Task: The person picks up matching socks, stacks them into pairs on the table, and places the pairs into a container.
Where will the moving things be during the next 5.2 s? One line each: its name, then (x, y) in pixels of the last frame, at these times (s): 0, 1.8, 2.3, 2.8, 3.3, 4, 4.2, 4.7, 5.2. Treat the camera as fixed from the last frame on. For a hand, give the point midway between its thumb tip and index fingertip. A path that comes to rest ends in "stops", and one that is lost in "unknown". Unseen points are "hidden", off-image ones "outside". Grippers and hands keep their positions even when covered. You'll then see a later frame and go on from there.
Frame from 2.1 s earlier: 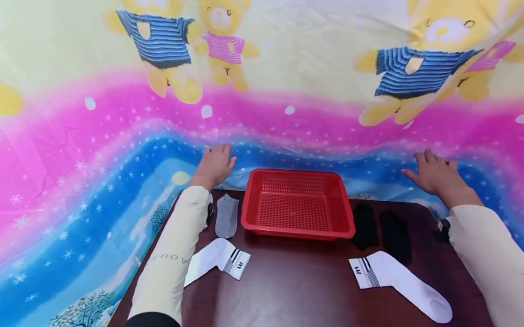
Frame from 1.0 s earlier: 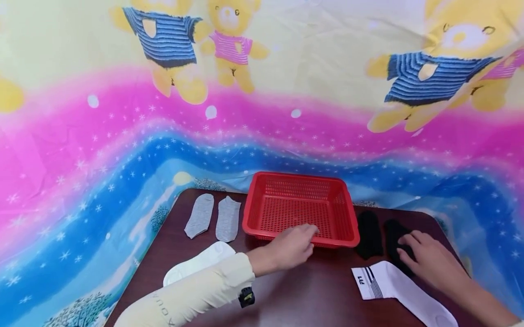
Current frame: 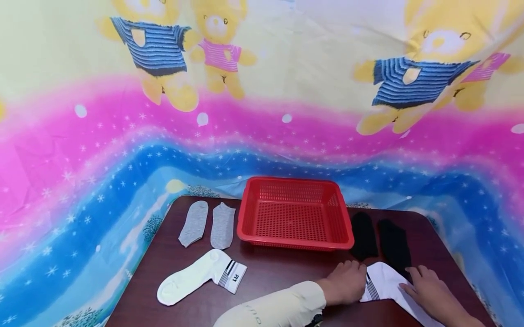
white sock with black stripes: (393, 284) (397, 288) (377, 283) (350, 279) (329, 279) (307, 278) (307, 279) stops
left hand: (365, 283) (367, 278) (346, 275) (316, 274) (296, 280) (276, 278) (275, 278) (272, 281) (273, 283)
right hand: (406, 283) (413, 286) (391, 279) (362, 275) (341, 274) (322, 276) stops

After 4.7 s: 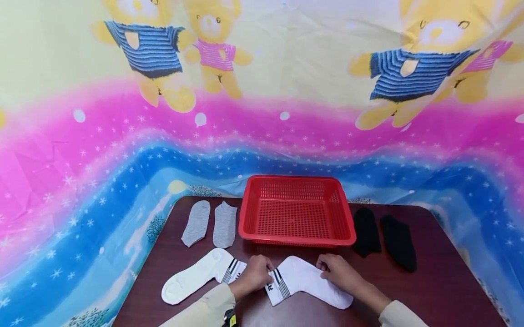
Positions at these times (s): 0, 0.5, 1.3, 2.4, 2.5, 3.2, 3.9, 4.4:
white sock with black stripes: (306, 277) (305, 277) (315, 270) (312, 275) (309, 270) (311, 266) (305, 270) (302, 272)
left hand: (274, 279) (275, 281) (299, 271) (302, 277) (301, 283) (283, 277) (275, 275) (270, 276)
right hand: (323, 275) (324, 276) (296, 280) (321, 271) (325, 265) (350, 267) (346, 271) (342, 267)

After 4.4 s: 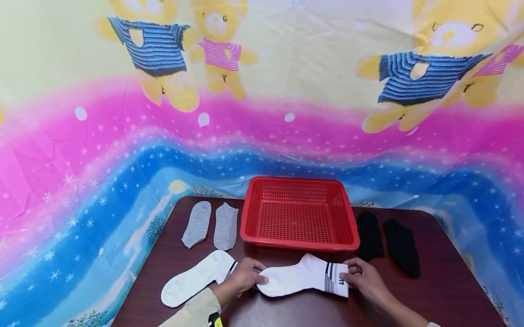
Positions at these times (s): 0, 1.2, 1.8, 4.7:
left hand: (271, 280) (268, 288) (268, 289) (177, 288)
right hand: (345, 272) (346, 279) (346, 278) (234, 269)

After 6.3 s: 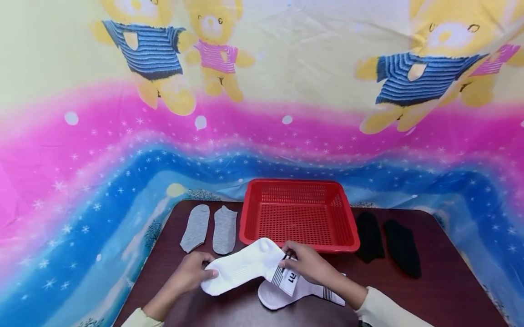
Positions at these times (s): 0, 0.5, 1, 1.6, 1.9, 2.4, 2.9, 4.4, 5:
white sock with black stripes: (250, 264) (273, 268) (293, 277) (308, 291) (311, 294) (311, 294) (305, 278) (302, 278) (301, 281)
left hand: (220, 273) (241, 275) (260, 284) (275, 298) (279, 303) (279, 302) (272, 286) (268, 290) (268, 291)
right hand: (283, 262) (306, 268) (326, 279) (343, 292) (346, 296) (347, 295) (340, 276) (337, 279) (339, 286)

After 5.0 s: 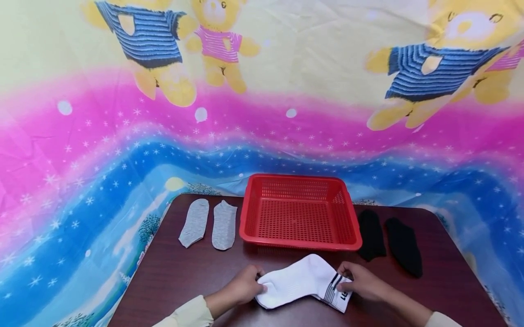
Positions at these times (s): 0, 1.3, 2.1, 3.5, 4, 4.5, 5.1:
white sock with black stripes: (302, 279) (300, 212) (296, 200) (297, 215) stops
left hand: (269, 289) (261, 216) (264, 200) (274, 219) (273, 222) (276, 220) (260, 235)
right hand: (341, 285) (338, 213) (329, 200) (326, 218) (325, 219) (329, 213) (372, 226)

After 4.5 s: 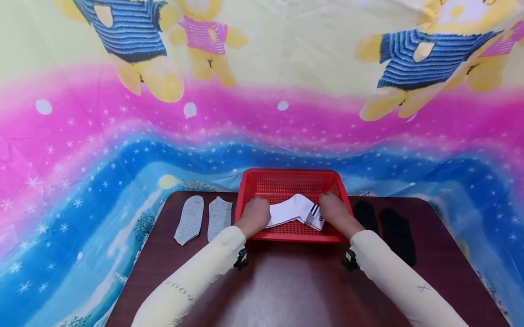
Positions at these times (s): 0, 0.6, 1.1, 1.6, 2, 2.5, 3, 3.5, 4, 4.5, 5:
black ankle sock: (366, 218) (366, 218) (363, 220) (367, 231) (360, 255) (340, 281) (305, 293) (298, 288) (304, 293) (304, 295) (303, 298)
left hand: (271, 215) (255, 231) (254, 237) (256, 237) (256, 236) (255, 235) (258, 237) (272, 262) (282, 275) (274, 280) (276, 283)
right hand: (323, 207) (367, 218) (368, 247) (357, 257) (341, 274) (312, 284) (282, 283) (327, 288) (331, 291) (326, 293) (325, 293)

